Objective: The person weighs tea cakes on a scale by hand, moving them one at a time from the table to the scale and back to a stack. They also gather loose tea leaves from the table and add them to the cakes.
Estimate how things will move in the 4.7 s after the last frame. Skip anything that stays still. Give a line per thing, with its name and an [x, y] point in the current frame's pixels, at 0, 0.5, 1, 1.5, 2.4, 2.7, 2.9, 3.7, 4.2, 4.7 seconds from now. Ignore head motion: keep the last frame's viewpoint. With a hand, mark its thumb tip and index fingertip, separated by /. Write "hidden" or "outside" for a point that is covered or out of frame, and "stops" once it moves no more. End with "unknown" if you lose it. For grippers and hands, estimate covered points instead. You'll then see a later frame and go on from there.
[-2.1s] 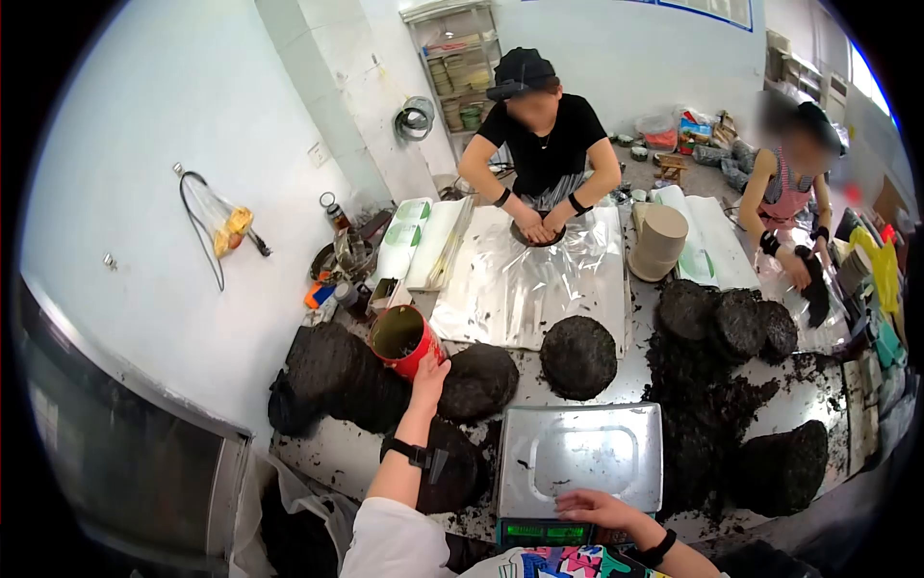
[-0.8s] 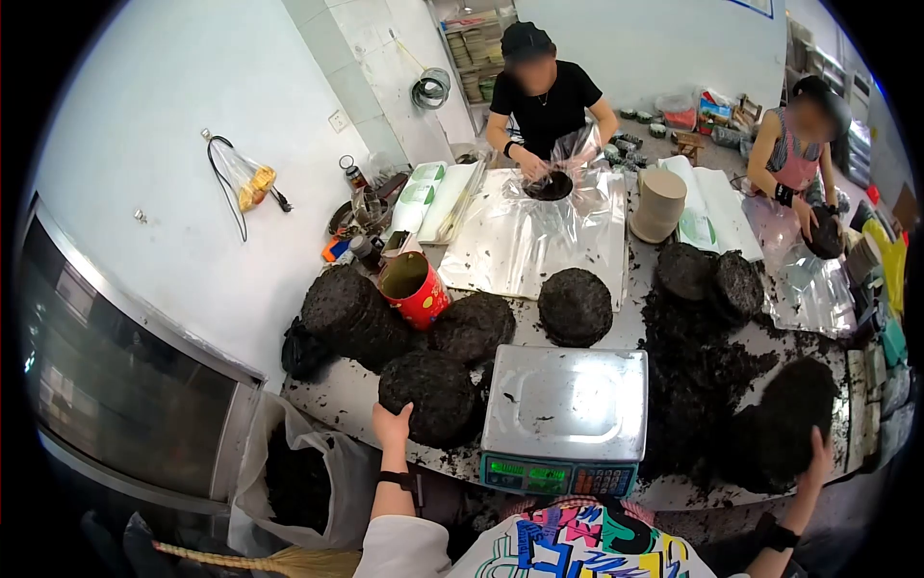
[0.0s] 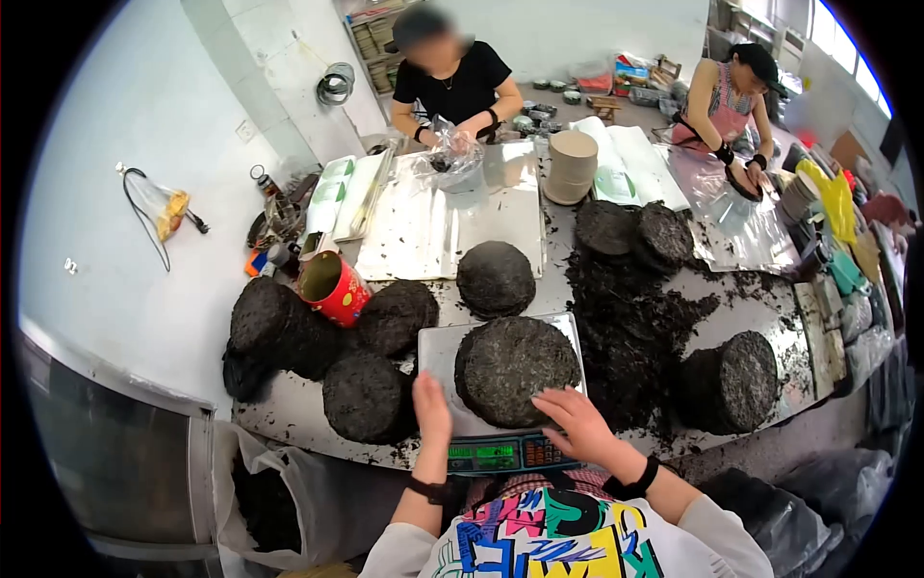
dark round tea cake: [520, 370] [517, 370] [609, 372] [632, 224] stops
dark round tea cake: [746, 381] [746, 381] [746, 381] [746, 381] [742, 380] [752, 376] [755, 368] [511, 375] [516, 372] [510, 379]
left hand: [431, 384]/[424, 375] [387, 381]/[389, 372] [536, 392]/[521, 360] [334, 403]/[315, 400] [336, 405]/[332, 401] [353, 410]/[335, 411] [345, 411]/[330, 406] [374, 415]/[373, 406] [480, 387]/[458, 370] [489, 384]/[460, 366]
right hand: [560, 422]/[547, 399] [627, 433]/[628, 424] [635, 387]/[629, 379] [643, 252]/[640, 254] [756, 392]/[773, 389] [774, 386]/[786, 380] [779, 382]/[777, 372] [720, 406]/[744, 363] [567, 393]/[578, 351] [629, 378]/[638, 370]

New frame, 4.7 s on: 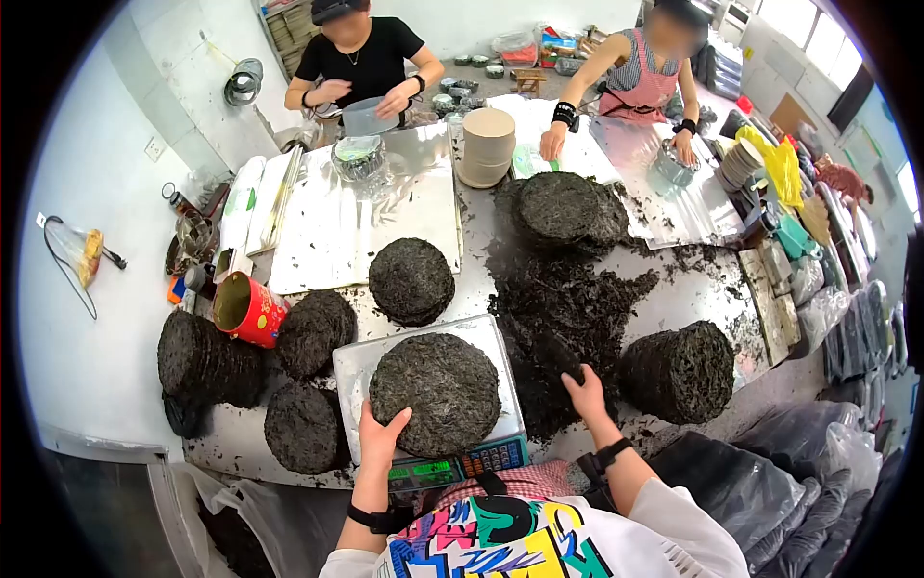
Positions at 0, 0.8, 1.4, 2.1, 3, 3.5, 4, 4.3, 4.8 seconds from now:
dark round tea cake: [435, 393] [339, 298] [328, 272] stops
dark round tea cake: [302, 426] hidden hidden hidden [302, 429] [285, 435] [428, 400] hidden hidden
dark round tea cake: [702, 371] [702, 371] [702, 371] [702, 371] [704, 369] [698, 380] [496, 377] [448, 392] [448, 392]
loose dark tea leaves: [563, 325] [563, 325] [543, 317] [562, 329] [562, 371] stops
left hand: [408, 409]/[376, 390] [315, 310]/[311, 306] [475, 255]/[469, 240] [546, 311]/[539, 302] [296, 442]/[278, 445] [275, 451]/[274, 448] [391, 404]/[374, 394] [321, 441]/[321, 430] [350, 423]/[350, 406]
right hand: [564, 376]/[574, 365] [564, 323]/[565, 305] [604, 272]/[612, 268] [551, 302]/[555, 302] [709, 364]/[718, 349] [712, 400]/[727, 397] [538, 442]/[527, 422] [547, 441]/[559, 426] [530, 399]/[537, 376]

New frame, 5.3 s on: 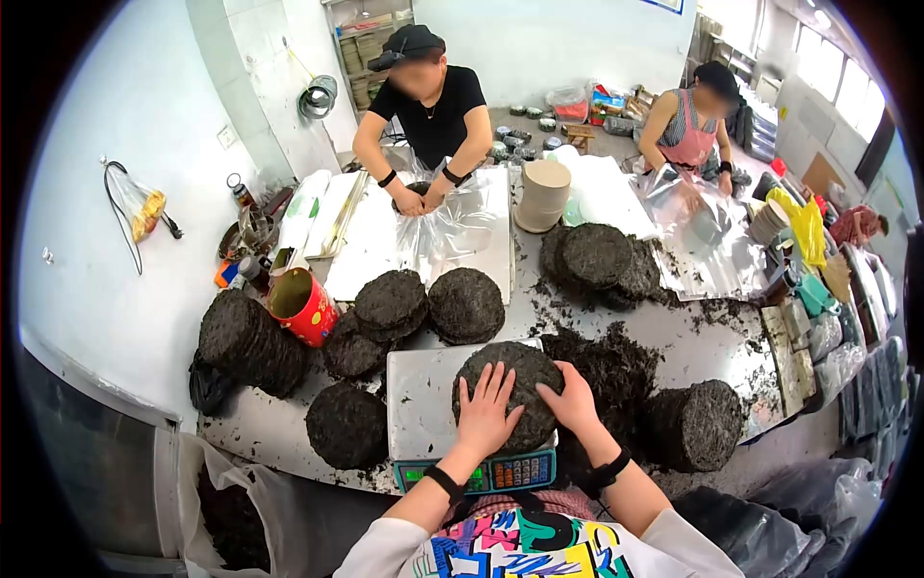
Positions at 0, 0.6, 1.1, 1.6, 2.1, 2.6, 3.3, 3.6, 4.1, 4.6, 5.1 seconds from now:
dark round tea cake: [508, 396] [510, 397] [562, 392] [564, 303] stops
dark round tea cake: [345, 425] [345, 425] [345, 425] [345, 425] [345, 424] [349, 423] [434, 407] hidden hidden hidden hidden
dark round tea cake: [712, 425] [712, 425] [712, 425] [712, 425] [712, 425] [715, 419] [524, 392] [461, 403] [461, 403] [603, 369] [616, 270]
left hand: [520, 408]/[515, 373] [511, 397]/[510, 369] [516, 417]/[499, 386] [324, 440]/[308, 437] [331, 436]/[310, 439] [330, 435]/[320, 435] [461, 453]/[466, 433] [400, 474]/[400, 470] [367, 411]/[366, 399] [446, 384]/[435, 356] [346, 444]/[316, 442]
right hand: [538, 387]/[555, 366] [619, 396]/[624, 388] [586, 415]/[592, 402] [577, 313]/[577, 321] [720, 420]/[739, 412] [742, 428]/[746, 426] [564, 411]/[561, 399] [577, 428]/[596, 404] [590, 428]/[610, 394] [623, 391]/[617, 386] [585, 312]/[573, 312]

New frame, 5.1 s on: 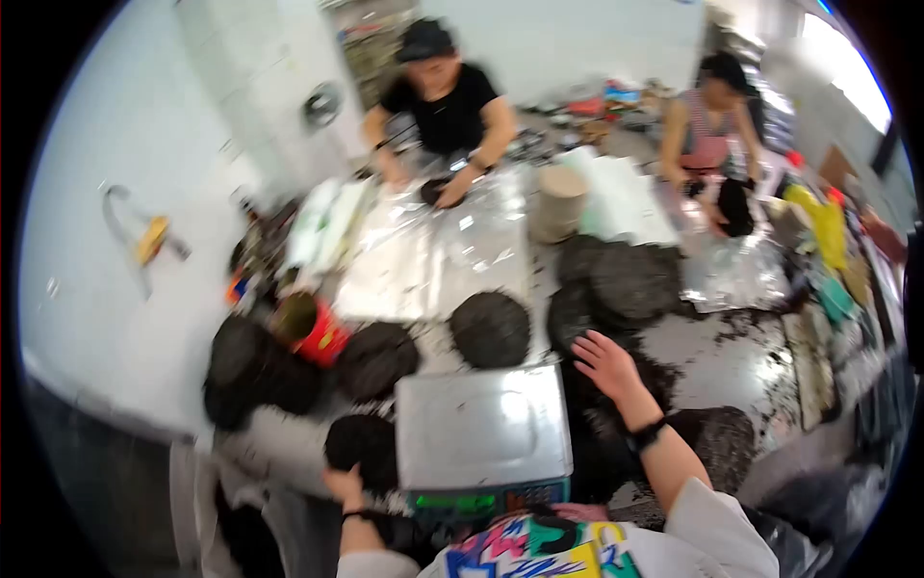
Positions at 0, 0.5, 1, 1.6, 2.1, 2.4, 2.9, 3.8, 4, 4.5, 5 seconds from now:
dark round tea cake: [362, 451] [368, 440] [473, 435] [473, 435] hidden hidden hidden hidden hidden hidden hidden
dark round tea cake: [718, 448] [727, 447] [718, 448] [618, 436] [478, 431] [478, 431] [528, 427] [422, 330] stops
dark round tea cake: hidden hidden [364, 458] [364, 458] [364, 458] [364, 458] [364, 458] [368, 455] [353, 458] [428, 442] [490, 443]
dark round tea cake: hidden hidden hidden [719, 453] [719, 453] [719, 453] [719, 453] [722, 446] [723, 443] [720, 444] [552, 441]
left hand: [358, 466]/[329, 464] [358, 457]/[341, 446] [364, 449]/[336, 442] [356, 467]/[344, 459] [451, 498]/[445, 493] [351, 503]/[356, 503] [488, 436]/[462, 411] [356, 450]/[337, 449] [347, 460]/[326, 455] [435, 480]/[426, 465] [457, 463]/[450, 446]
right hand: [602, 342]/[589, 339] [746, 453]/[759, 443] [732, 467]/[756, 461] [650, 473]/[642, 467] [566, 436]/[572, 415] [608, 450]/[614, 421] [564, 446]/[581, 419] [716, 447]/[734, 432] [734, 448]/[752, 447] [733, 456]/[753, 454] [607, 453]/[606, 433]

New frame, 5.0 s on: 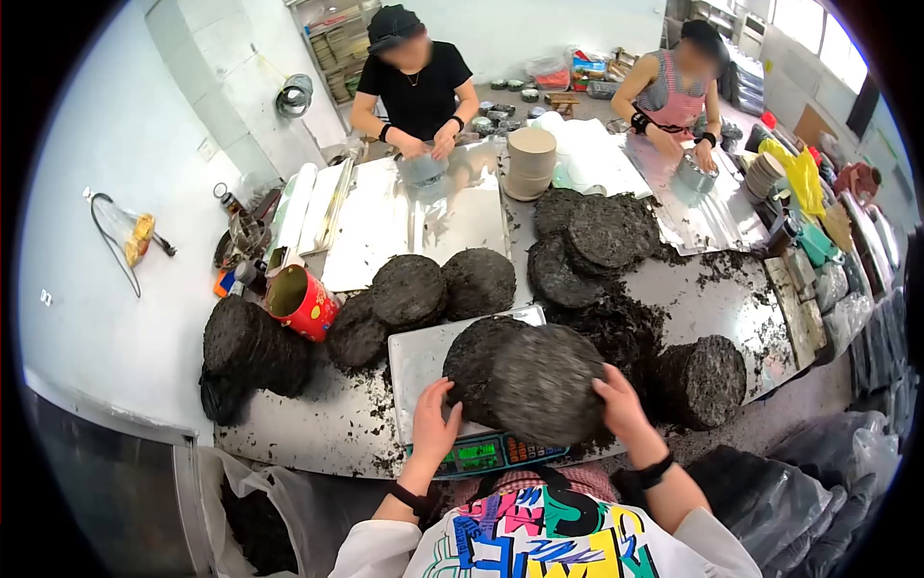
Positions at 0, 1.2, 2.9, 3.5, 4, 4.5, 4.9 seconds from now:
dark round tea cake: [547, 383] [578, 371] [688, 274] stops
dark round tea cake: [716, 380] [716, 380] [716, 380] [717, 367] [718, 357] [595, 341] [493, 372]
dark round tea cake: [230, 335] [230, 335] hidden hidden [296, 403] [291, 408] hidden
tall stack of dark tea cakes: [264, 353] [264, 353] hidden hidden [334, 420] [322, 417] [322, 417]
left hand: [455, 402]/[446, 386] [536, 373]/[525, 348] unknown
right hand: [602, 380]/[599, 362] [620, 365]/[612, 363] unknown

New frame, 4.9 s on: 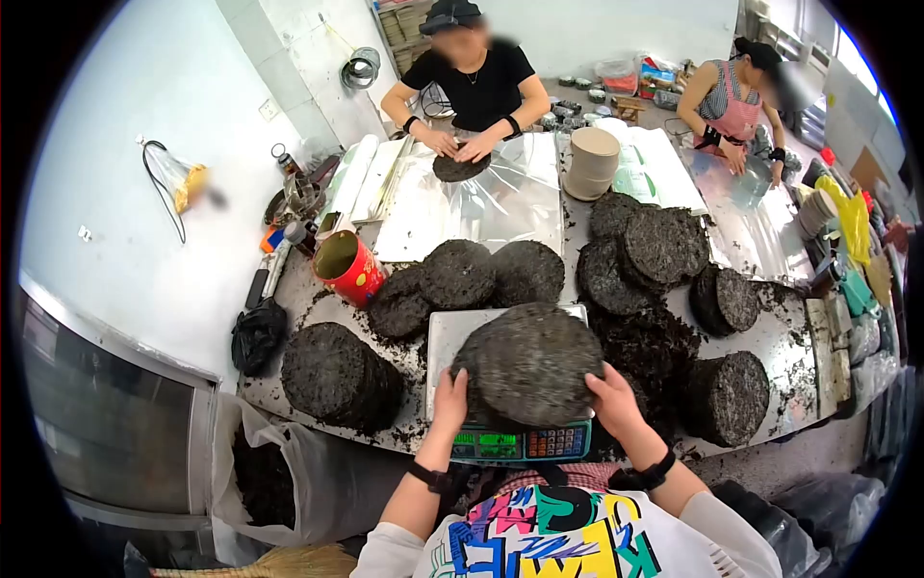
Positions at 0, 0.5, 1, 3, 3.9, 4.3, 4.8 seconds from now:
dark round tea cake: [528, 364] [518, 368] [518, 367] [595, 369] [495, 287] [452, 278] [451, 274]
broken piece of tea cake: hidden [618, 382] [561, 366] [551, 361] hidden hidden hidden
left hand: [455, 372]/[445, 364] [386, 415]/[380, 403] [467, 380]/[464, 367] [325, 522]/[314, 511] [464, 292]/[447, 276] [432, 276]/[415, 267] [309, 370]/[296, 366]
right hand: [594, 376]/[595, 356] [629, 411]/[645, 373] [570, 384]/[583, 341] [742, 476]/[860, 379] [553, 332]/[567, 309] [551, 402]/[545, 391] [755, 393]/[774, 384]

